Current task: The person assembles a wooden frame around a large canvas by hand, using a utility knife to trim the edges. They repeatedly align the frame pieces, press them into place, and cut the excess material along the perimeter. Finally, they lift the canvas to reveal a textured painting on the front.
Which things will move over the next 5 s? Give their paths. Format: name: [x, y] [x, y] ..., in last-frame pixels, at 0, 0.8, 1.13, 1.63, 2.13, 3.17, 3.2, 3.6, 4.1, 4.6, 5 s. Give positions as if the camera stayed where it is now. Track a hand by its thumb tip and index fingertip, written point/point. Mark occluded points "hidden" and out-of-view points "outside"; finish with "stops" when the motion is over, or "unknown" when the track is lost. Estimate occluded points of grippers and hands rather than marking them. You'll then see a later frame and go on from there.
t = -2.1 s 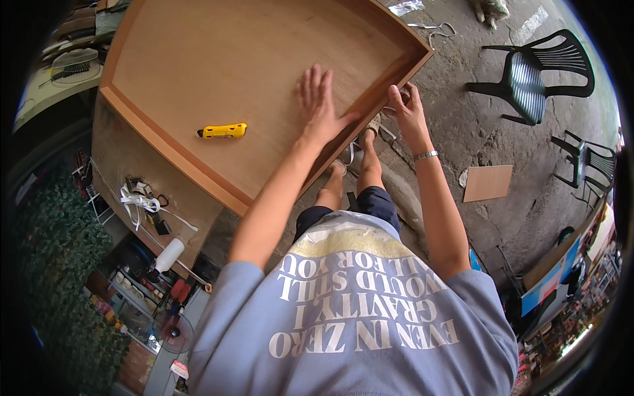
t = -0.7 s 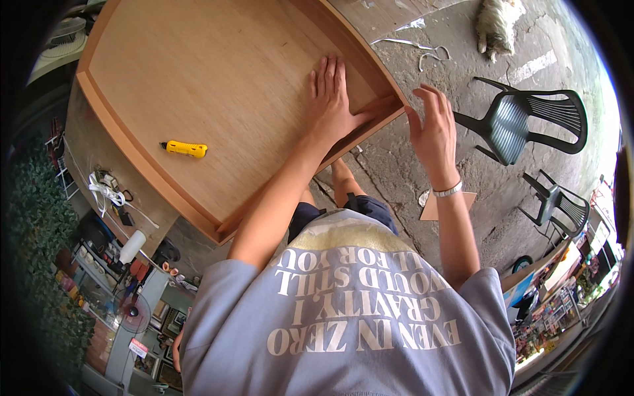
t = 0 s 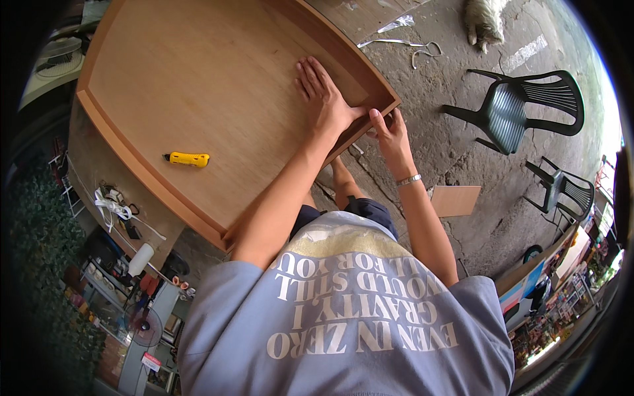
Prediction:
large framed canvas painting: [223, 91] [218, 97] [221, 95] [217, 93] [223, 103] [219, 105] [219, 103] [206, 113] [208, 108] [214, 110] [206, 121]
left hand: [368, 107]/[312, 56] [378, 84]/[330, 36] [385, 86]/[335, 36] [300, 167]/[276, 111] [246, 224]/[233, 177] [194, 225]/[195, 219] [196, 229]/[202, 224] [225, 221]/[242, 213] [229, 217]/[245, 208] [226, 215]/[239, 204] [237, 221]/[220, 205]
right hand: [373, 110]/[377, 106] [384, 84]/[396, 88] [392, 88]/[396, 88] [390, 84]/[394, 82] [396, 79]/[401, 78] [246, 209]/[243, 201] [241, 217]/[237, 210] [242, 215]/[240, 217] [237, 212]/[236, 211] [233, 216]/[230, 207] [279, 169]/[282, 148]

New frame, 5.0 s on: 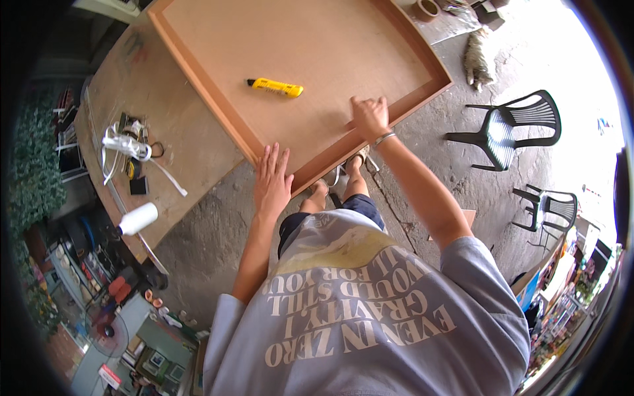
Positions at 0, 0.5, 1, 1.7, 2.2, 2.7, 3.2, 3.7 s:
large framed canvas painting: [302, 64] [298, 43] [285, 47] [327, 20] [311, 27] [287, 34] [296, 39] [361, 40]
yellow utility knife: [275, 87] [275, 87] [275, 87] [241, 98] outside outside outside hidden
left hand: [293, 176]/[285, 149] [363, 131]/[345, 82] [406, 83]/[395, 53] [420, 82]/[405, 54] [397, 103]/[390, 85] [310, 185]/[294, 199] [338, 148]/[333, 149] [362, 160]/[343, 183]
right hand: [348, 129]/[356, 110] [460, 173]/[465, 181] [395, 57]/[397, 54] [251, 109]/[250, 95] [432, 10]/[438, 7] outside [424, 32]/[412, 45] [464, 7]/[444, 8]

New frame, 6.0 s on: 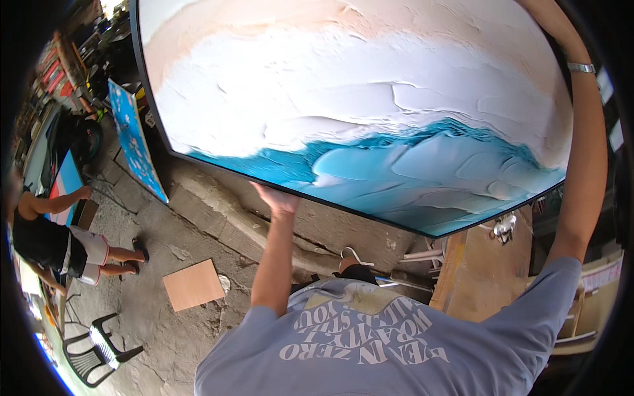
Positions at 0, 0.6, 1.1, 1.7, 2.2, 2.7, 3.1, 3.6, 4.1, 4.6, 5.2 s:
large framed canvas painting: [367, 94] [249, 59] [243, 43] [261, 47] [233, 15] [209, 25] [226, 24] [232, 21] [234, 13] [231, 0] [239, 9]
left hand: [258, 176]/[279, 156] [143, 113]/[154, 109] [155, 69]/[161, 75] unknown
right hand: outside [388, 33]/[378, 40] [361, 49]/[358, 56] [339, 42]/[347, 52] [296, 25]/[302, 33] outside outside outside outside outside outside

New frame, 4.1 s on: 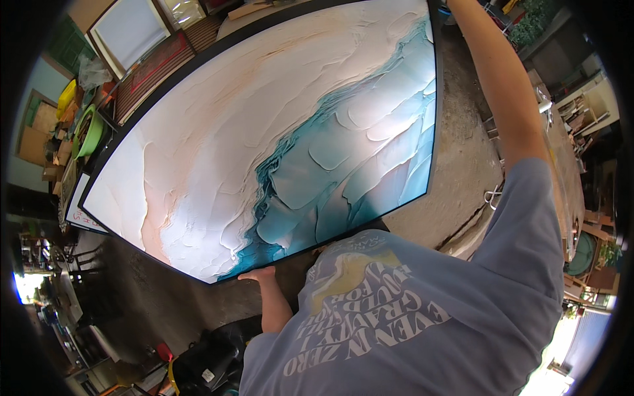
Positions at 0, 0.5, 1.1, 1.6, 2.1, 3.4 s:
large framed canvas painting: [277, 144] [284, 130] [279, 131] [246, 173] [244, 192] [192, 187]
right hand: outside outside outside outside [337, 23]/[331, 13] [276, 92]/[281, 83]

